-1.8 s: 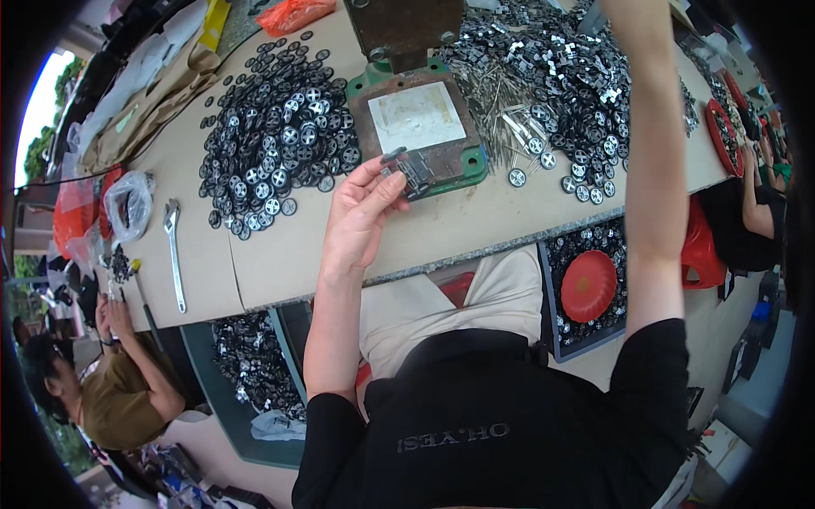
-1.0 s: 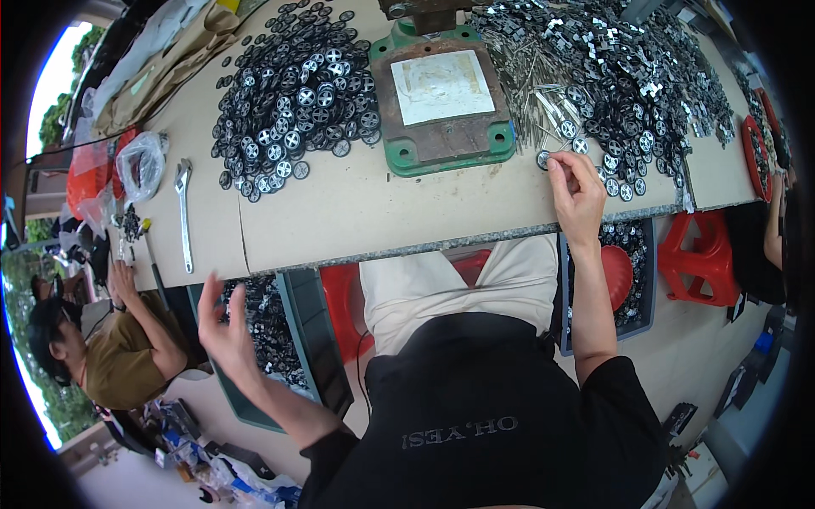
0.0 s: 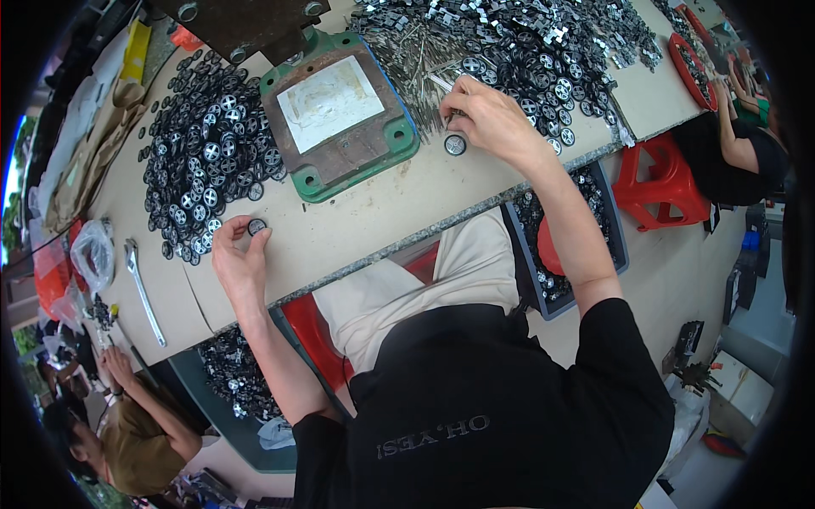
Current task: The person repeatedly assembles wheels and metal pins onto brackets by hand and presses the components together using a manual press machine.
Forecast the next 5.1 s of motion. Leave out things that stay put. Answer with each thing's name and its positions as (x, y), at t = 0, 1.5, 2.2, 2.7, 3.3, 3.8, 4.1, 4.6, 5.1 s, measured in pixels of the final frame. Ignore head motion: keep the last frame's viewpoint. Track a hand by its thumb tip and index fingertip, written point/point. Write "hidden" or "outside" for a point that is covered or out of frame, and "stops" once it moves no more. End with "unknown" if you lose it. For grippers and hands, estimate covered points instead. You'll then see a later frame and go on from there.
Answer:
black and silver wheel: (257, 228) (395, 206) (399, 204) (393, 204) (393, 204) (398, 204) (396, 208) (394, 209) (397, 214)
thin metal axle pin: hidden (401, 193) (407, 200) (409, 191) (408, 194) (417, 189) stops
gray metal bracket: hidden hidden hidden hidden (447, 19) (445, 129) (442, 154) (436, 161) (437, 164)
left hand: (261, 230)/(245, 216) (388, 207)/(393, 185) (390, 210)/(394, 186) (384, 209)/(390, 184) (384, 209)/(389, 184) (390, 209)/(393, 183) (394, 214)/(392, 187) (389, 215)/(388, 188) (391, 218)/(393, 194)
right hand: (456, 116)/(453, 109) (409, 179)/(402, 176) (421, 195)/(417, 188) (482, 89)/(481, 81) (437, 26)/(448, 4) (460, 130)/(444, 116) (457, 166)/(442, 149) (448, 173)/(438, 160) (446, 180)/(439, 161)

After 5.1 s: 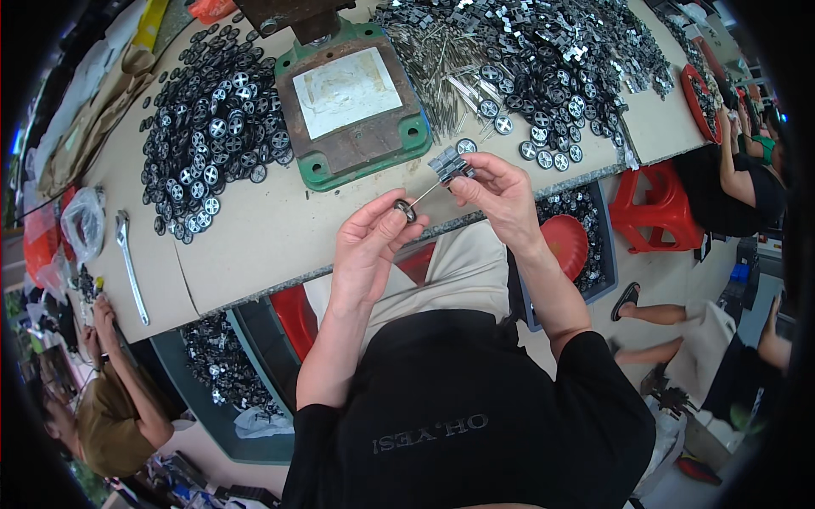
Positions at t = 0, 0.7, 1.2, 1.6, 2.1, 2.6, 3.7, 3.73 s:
black and silver wheel: (404, 211) (414, 215) (414, 221) (418, 217) (416, 214) (406, 213) (413, 227) (413, 227)
thin metal axle pin: (425, 193) (436, 203) (432, 203) (437, 207) (437, 206) (423, 201) (437, 217) (437, 216)
gray metal bracket: (450, 165) (463, 180) (454, 176) (461, 183) (449, 192) (423, 202) (434, 218) (434, 218)
black and silver wheel: (466, 148) (466, 148) (466, 148) (466, 148) (466, 148) (466, 148) (457, 205) (459, 206)
left hand: (397, 214)/(402, 190) (408, 220)/(409, 195) (413, 225)/(405, 197) (413, 223)/(413, 201) (417, 223)/(410, 199) (401, 216)/(406, 196) (407, 226)/(416, 207) (409, 228)/(419, 209)
right hand: (457, 182)/(451, 163) (457, 194)/(454, 174) (459, 193)/(453, 185) (460, 193)/(454, 184) (448, 208)/(442, 196) (476, 152)/(478, 138) (463, 209)/(457, 186) (463, 211)/(455, 187)

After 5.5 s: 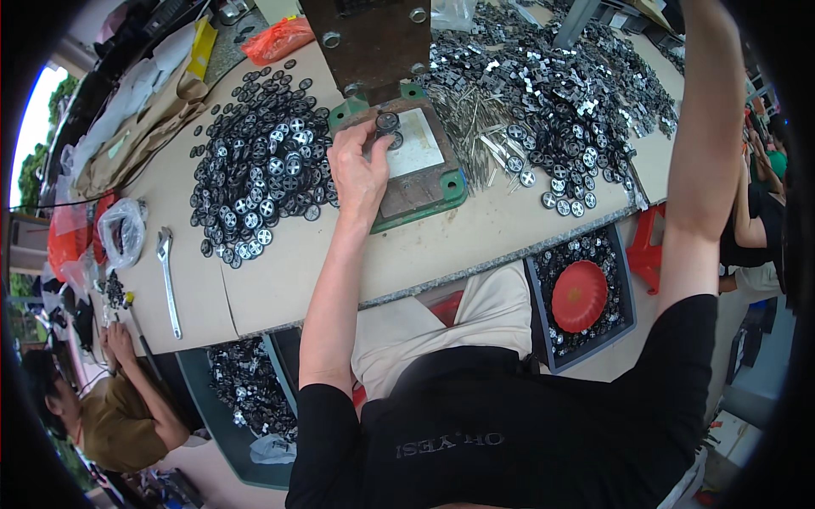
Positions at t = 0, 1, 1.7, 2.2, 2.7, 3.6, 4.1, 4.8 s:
black and silver wheel: (393, 140) (387, 143) (387, 140) (396, 169) (397, 250) hidden hidden hidden
thin metal axle pin: hidden hidden hidden (384, 154) (386, 231) hidden hidden hidden
gray metal bracket: (386, 131) (379, 136) (378, 133) (384, 153) (387, 233) hidden hidden hidden
black and silver wheel: (387, 122) (382, 129) (380, 125) (371, 148) (371, 220) hidden hidden hidden
black and silver wheel: hidden hidden hidden hidden hidden (272, 249) (343, 261) (427, 247)
thin metal axle pin: hidden hidden hidden hidden hidden hidden (477, 182) (457, 190)
left hand: (375, 143)/(366, 130) (375, 142)/(365, 136) (378, 141)/(369, 132) (375, 166)/(372, 159) (377, 245)/(368, 214) (279, 246)/(267, 240) (351, 257)/(345, 245) (420, 246)/(424, 228)

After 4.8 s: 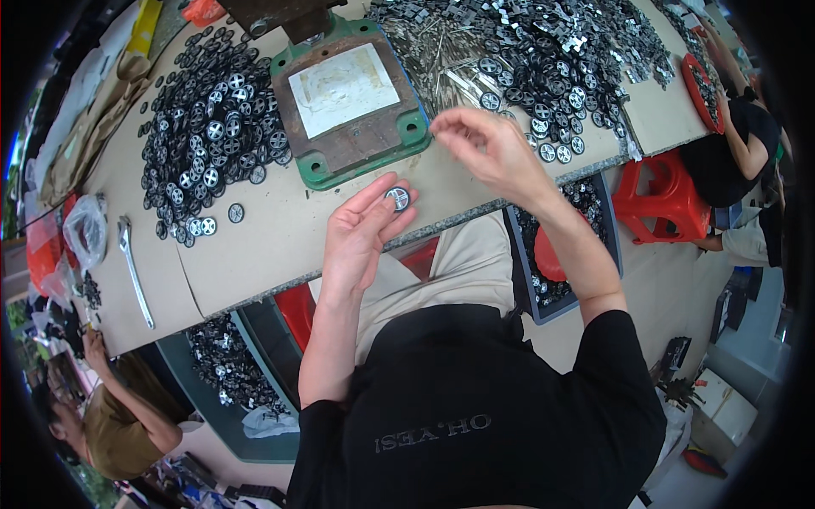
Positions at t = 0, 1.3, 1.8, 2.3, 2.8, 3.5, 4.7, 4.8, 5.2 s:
black and silver wheel: (397, 199) (407, 194) (410, 197) (411, 201) (402, 200) (407, 203) (411, 208) stops
thin metal axle pin: (432, 132) (418, 183) (424, 185) (426, 188) (415, 182) (427, 188) stops
gray metal bracket: hidden hidden hidden (444, 33) (460, 71) (447, 162) stops
left hand: (389, 198)/(394, 176) (397, 201)/(405, 174) (398, 200)/(406, 175) (400, 206)/(408, 181) (391, 206)/(397, 178) (403, 212)/(403, 183) (406, 216)/(408, 188) stops
right hand: (446, 141)/(442, 133) (456, 142)/(444, 128) outside (462, 42)/(461, 26) (475, 79)/(464, 71) (462, 164)/(448, 158) (460, 173)/(451, 152) (463, 166)/(449, 151) (462, 161)/(443, 154)

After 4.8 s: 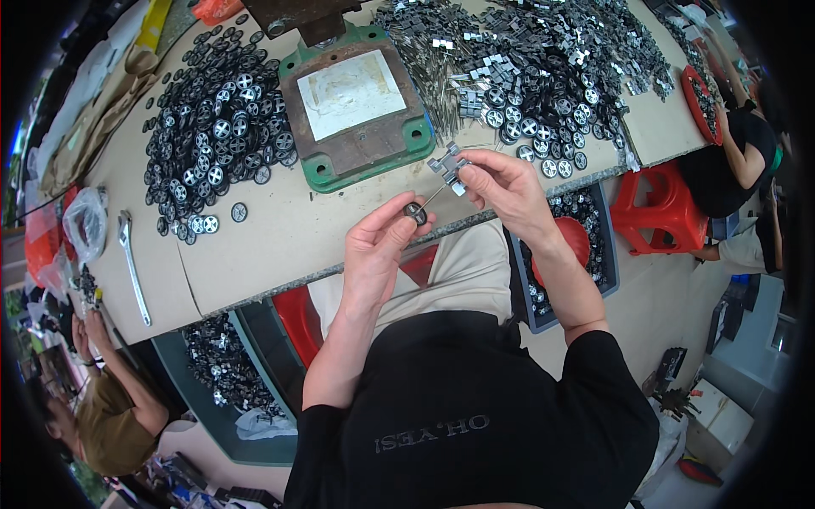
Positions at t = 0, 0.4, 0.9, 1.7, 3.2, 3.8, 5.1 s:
black and silver wheel: (415, 213) (416, 215) (408, 214) (422, 221) (414, 277) (415, 238) (412, 250)
thin metal axle pin: (434, 196) (433, 197) (429, 198) (439, 208) hidden (433, 232) (433, 238)
gray metal bracket: (450, 168) (448, 170) (447, 169) (454, 181) (428, 288) (432, 231) (428, 237)
black and silver wheel: (525, 154) (525, 154) (525, 154) (525, 154) (525, 154) (525, 154) (451, 226)
left hand: (408, 221)/(411, 192) (409, 221)/(411, 195) (405, 221)/(404, 194) (418, 226)/(415, 201) (413, 298)/(420, 262) (414, 245)/(419, 216) (425, 260)/(416, 225)
right hand: (465, 173)/(452, 158) (464, 168)/(445, 161) (456, 181)/(450, 161) (462, 193)/(456, 175) (444, 299)/(439, 281) (524, 169)/(531, 150) (455, 230)/(443, 219)

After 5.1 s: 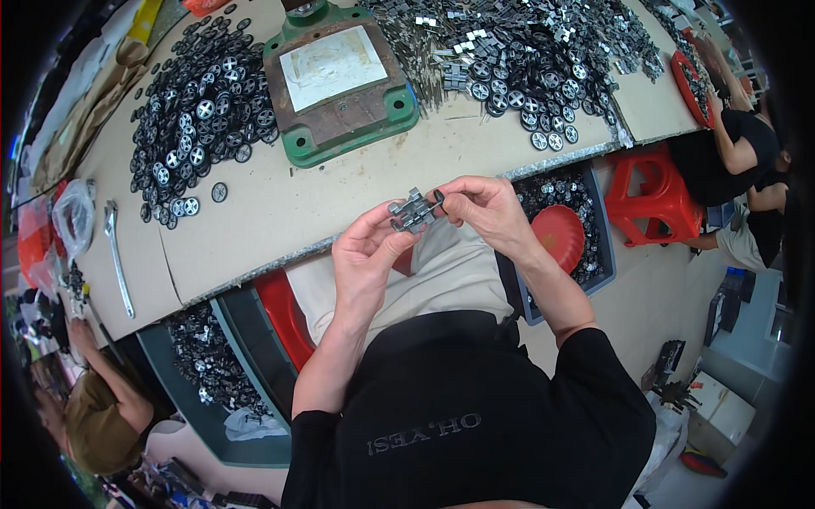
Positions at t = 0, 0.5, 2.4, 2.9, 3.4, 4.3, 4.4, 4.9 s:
black and silver wheel: (397, 225) hidden (334, 65) (318, 75) (343, 165) hidden hidden hidden
thin metal axle pin: (419, 213) hidden hidden hidden (324, 150) hidden hidden hidden
gray metal bracket: (414, 211) (385, 198) (317, 60) (300, 63) (327, 145) hidden hidden hidden
black and silver wheel: (438, 199) (409, 195) (328, 47) (300, 56) (301, 138) hidden hidden hidden
black and silver wheel: (219, 192) (219, 192) (219, 192) (219, 192) (219, 192) (226, 191) (234, 189) (368, 186)
thin metal axle pin: hidden hidden hidden hidden hidden (454, 91) (454, 91) (429, 112)
left hand: (411, 235)/(401, 199) (397, 206)/(394, 174) (327, 62)/(311, 54) (309, 70)/(302, 67) (313, 152)/(320, 128) (234, 193)/(222, 187) (239, 191)/(228, 186) (365, 186)/(370, 166)
right hand: (443, 203)/(430, 193) (420, 194)/(411, 177) unknown

